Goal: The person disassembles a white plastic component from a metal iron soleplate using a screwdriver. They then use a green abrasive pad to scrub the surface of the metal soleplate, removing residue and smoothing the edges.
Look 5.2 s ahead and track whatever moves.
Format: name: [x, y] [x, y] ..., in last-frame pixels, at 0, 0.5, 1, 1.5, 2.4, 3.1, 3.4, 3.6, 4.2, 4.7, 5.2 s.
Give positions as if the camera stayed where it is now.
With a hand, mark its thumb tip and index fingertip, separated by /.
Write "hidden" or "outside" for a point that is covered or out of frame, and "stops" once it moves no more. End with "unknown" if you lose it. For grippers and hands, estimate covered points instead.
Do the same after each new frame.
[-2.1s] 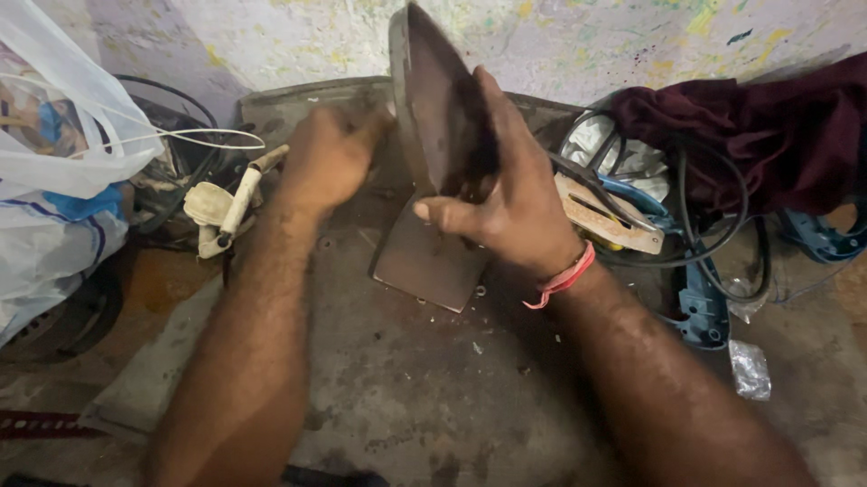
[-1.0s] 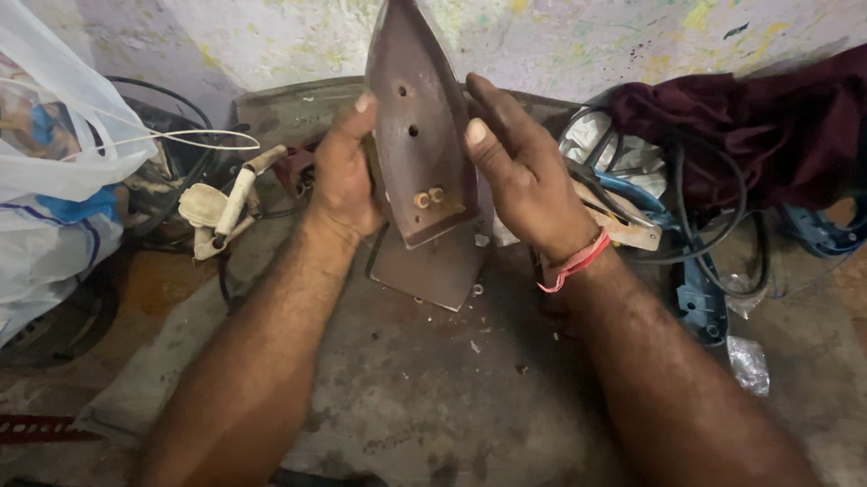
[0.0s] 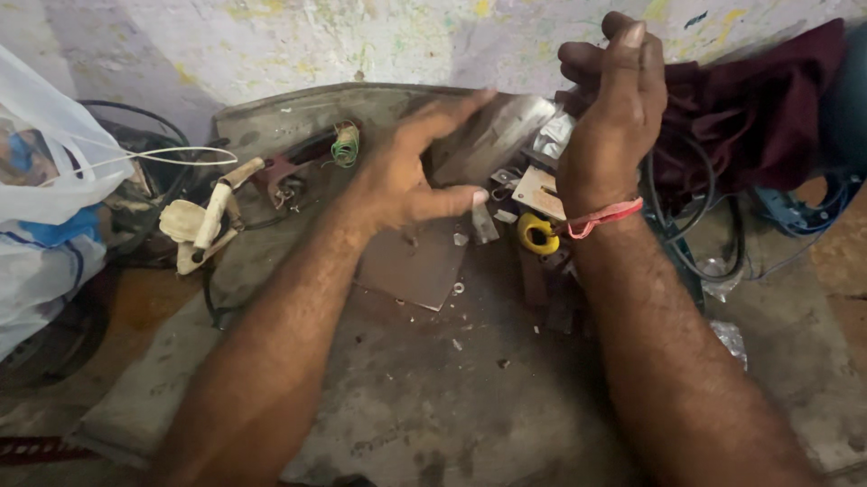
rusty metal iron soleplate: [493, 139] [427, 93] [410, 96] [398, 126] [390, 134] [408, 158] [414, 154] [408, 157] [411, 178] [401, 210] [416, 212]
brown and green abrasive strip: [534, 277] [534, 277] hidden hidden hidden [521, 233] [521, 161] [497, 139] [428, 83] hidden hidden
left hand: [485, 209]/[494, 93] [432, 146]/[426, 50] [343, 101]/[363, 41] [313, 123]/[392, 99] [327, 68]/[408, 76] [366, 88]/[424, 104] [394, 117]/[435, 113] [376, 113]/[438, 103] [398, 100]/[448, 92] [433, 168]/[443, 147] [425, 293]/[389, 162]
right hand: [640, 37]/[606, 19] [574, 51]/[551, 41] [416, 202]/[426, 91] [481, 138]/[396, 138] [496, 281]/[519, 249] [553, 239]/[527, 243] [562, 162]/[531, 159] [522, 156]/[511, 151] [447, 153]/[447, 92] [459, 167]/[435, 126] [455, 178]/[431, 144]

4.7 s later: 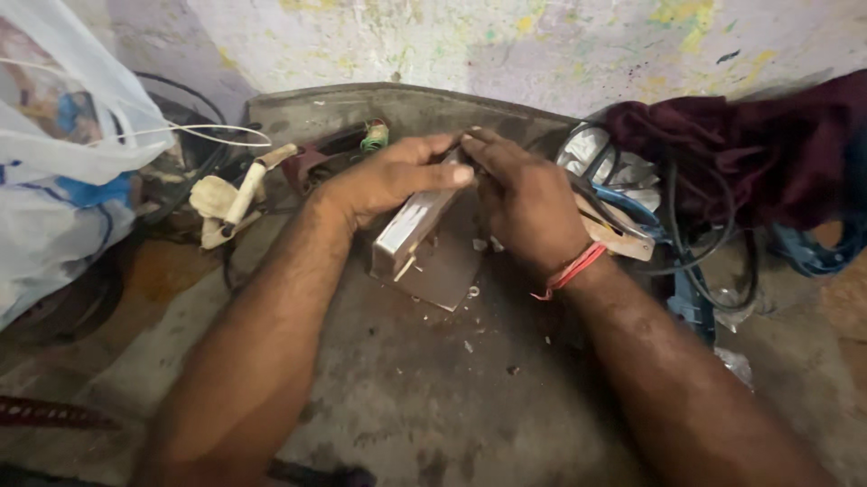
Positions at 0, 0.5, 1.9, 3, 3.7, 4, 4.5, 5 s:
rusty metal iron soleplate: [423, 214] [440, 217] [416, 189] [413, 191] [408, 189] [405, 188] [411, 188] [420, 175]
left hand: [461, 176]/[468, 157] [444, 296]/[420, 167] [411, 226]/[410, 182] [411, 231]/[409, 193] [405, 230]/[402, 183] [405, 230]/[405, 189] [410, 226]/[412, 191] [409, 221]/[411, 187]
right hand: [486, 177]/[467, 136] [479, 188]/[459, 153] [455, 199]/[431, 145] [428, 201]/[409, 167] [441, 196]/[430, 155] [451, 223]/[429, 188] [433, 203]/[417, 174] [433, 247]/[394, 201]

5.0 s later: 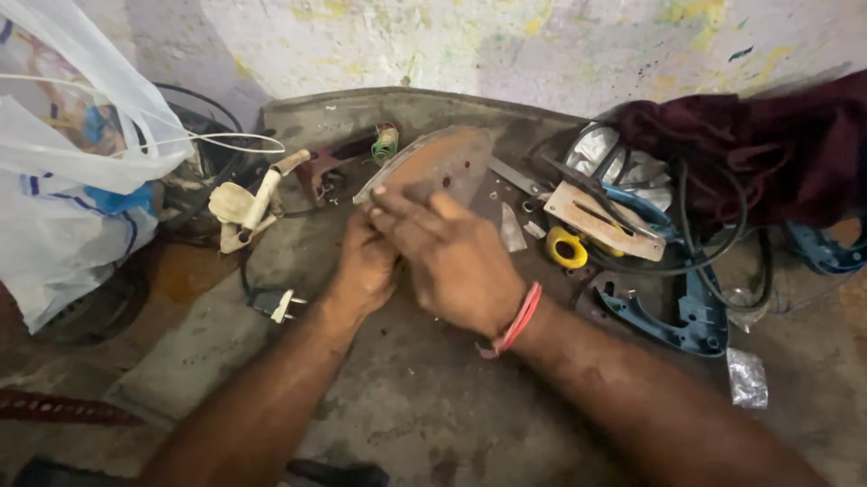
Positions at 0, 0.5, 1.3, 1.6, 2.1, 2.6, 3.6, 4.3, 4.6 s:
rusty metal iron soleplate: [431, 176] [425, 187] [430, 185] [436, 179] [421, 191] [422, 193] [419, 189] [410, 185] [418, 185]
left hand: [421, 221]/[422, 187] [424, 229]/[425, 188] [437, 232]/[438, 208] [421, 241]/[429, 212] [424, 240]/[427, 205] [421, 238]/[424, 201] [424, 230]/[424, 189] [406, 220]/[409, 168] [403, 222]/[411, 173]
right hand: [444, 246]/[406, 201] [456, 220]/[444, 187] [458, 209]/[453, 175] [434, 262]/[402, 217] [452, 205]/[430, 178] [474, 180]/[445, 142] [470, 188]/[445, 150] [474, 193]/[452, 153] [443, 225]/[422, 184]

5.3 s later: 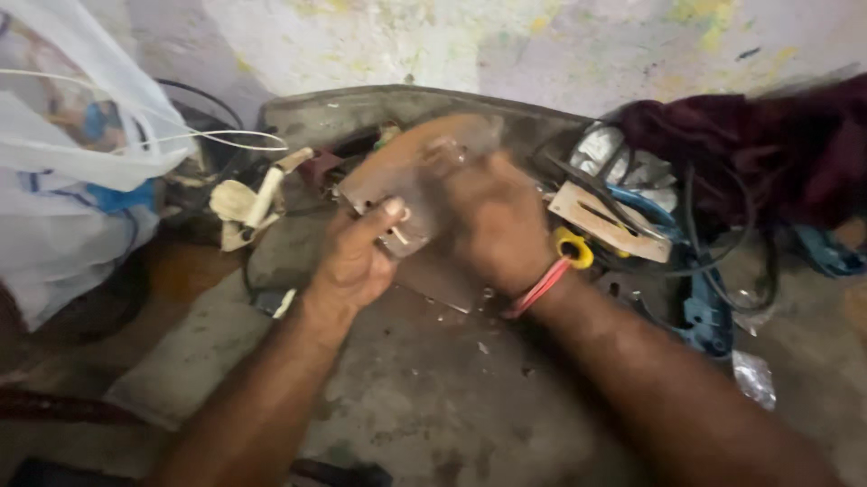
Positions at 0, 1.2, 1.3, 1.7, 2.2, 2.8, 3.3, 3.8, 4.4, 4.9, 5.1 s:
rusty metal iron soleplate: [413, 173] [430, 184] [425, 183] [436, 173] [428, 182] [433, 166] [424, 183] [427, 191] [440, 180] [438, 196] [438, 189]
left hand: [400, 205]/[407, 163] [407, 210]/[413, 168] [404, 211]/[419, 167] [411, 215]/[423, 167] [416, 212]/[424, 164] [413, 214]/[427, 161] [414, 217]/[419, 165] [416, 222]/[425, 164] [433, 233]/[436, 175] [435, 233]/[437, 185] [435, 229]/[441, 190]
right hand: [465, 214]/[441, 172] [485, 198]/[461, 149] [467, 227]/[443, 170] [466, 221]/[434, 177] [492, 199]/[472, 142] [477, 235]/[448, 184] [484, 186]/[471, 118] [473, 203]/[447, 150] [499, 171]/[466, 130] [487, 196]/[463, 158] [470, 212]/[442, 173]

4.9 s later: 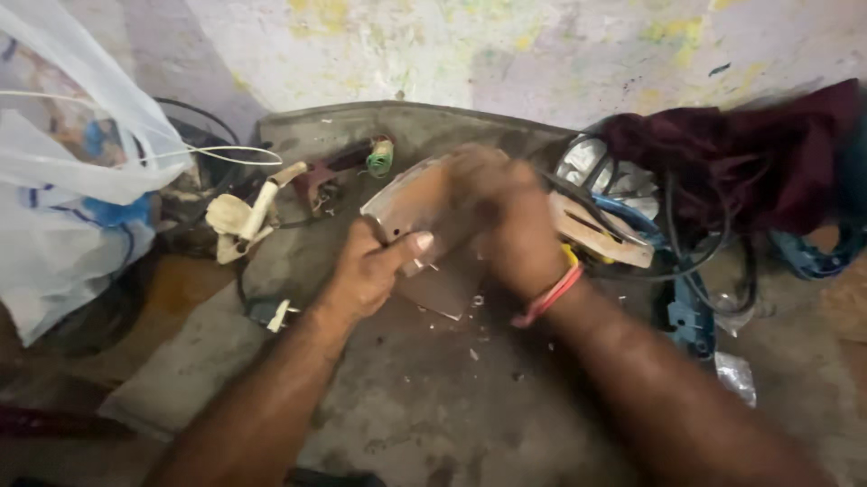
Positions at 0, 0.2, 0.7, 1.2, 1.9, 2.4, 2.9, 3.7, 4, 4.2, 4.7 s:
rusty metal iron soleplate: [427, 203] [427, 197] [434, 199] [436, 186] [423, 184] [439, 199] [429, 200] [446, 143] [427, 139] [425, 136] [423, 166]
brown and green abrasive strip: hidden hidden hidden hidden [533, 119] [522, 126] hidden hidden hidden hidden [508, 177]
left hand: [425, 240]/[426, 193] [424, 236]/[430, 197] [420, 239]/[426, 195] [413, 237]/[421, 190] [425, 239]/[423, 207] [433, 246]/[423, 199] [393, 215]/[415, 167] [384, 178]/[422, 117] [375, 127]/[425, 94] [362, 103]/[426, 80] [377, 113]/[433, 107]
right hand: [474, 202]/[449, 166] [458, 218]/[429, 181] [494, 182]/[471, 139] [419, 237]/[388, 199] [548, 151]/[531, 118] [544, 158]/[521, 129] [508, 179]/[510, 149] [545, 143]/[493, 141] [492, 179]/[464, 179] [490, 177]/[467, 189] [525, 167]/[512, 143]

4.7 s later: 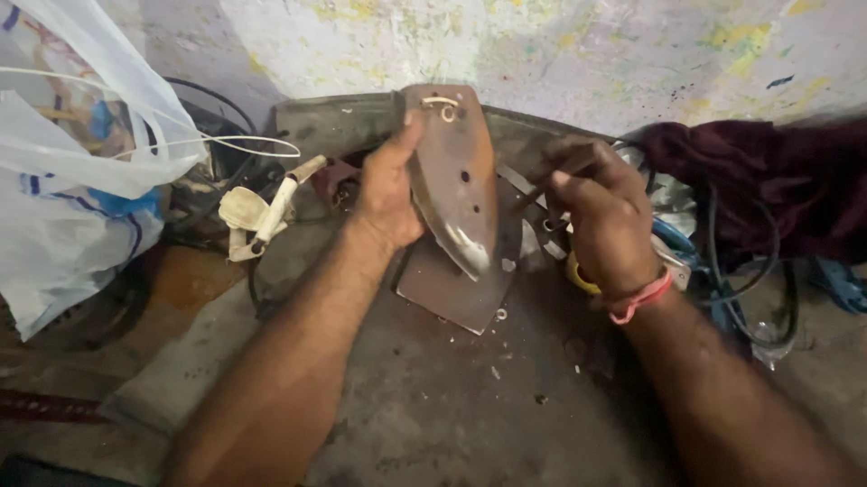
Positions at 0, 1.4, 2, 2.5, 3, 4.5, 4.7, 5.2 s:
rusty metal iron soleplate: [451, 173] [468, 197] [470, 198] [474, 198] [471, 198] [476, 200] [467, 201] [462, 184]
brown and green abrasive strip: [539, 189] [515, 191] [531, 183] [549, 179] [490, 175] [491, 164] [475, 185] [462, 206]
left hand: [408, 117]/[464, 113] [413, 132]/[493, 137] [418, 138]/[485, 136] [434, 151]/[479, 140] [433, 154]/[486, 142] [431, 164]/[488, 146] [424, 157]/[505, 153] [419, 153]/[479, 137]
right hand: [559, 181]/[546, 154] [510, 216]/[513, 165] [531, 210]/[536, 169] [545, 182]/[560, 162] [505, 214]/[500, 182] [503, 211]/[497, 196] [491, 213]/[485, 202] [488, 238]/[472, 224]

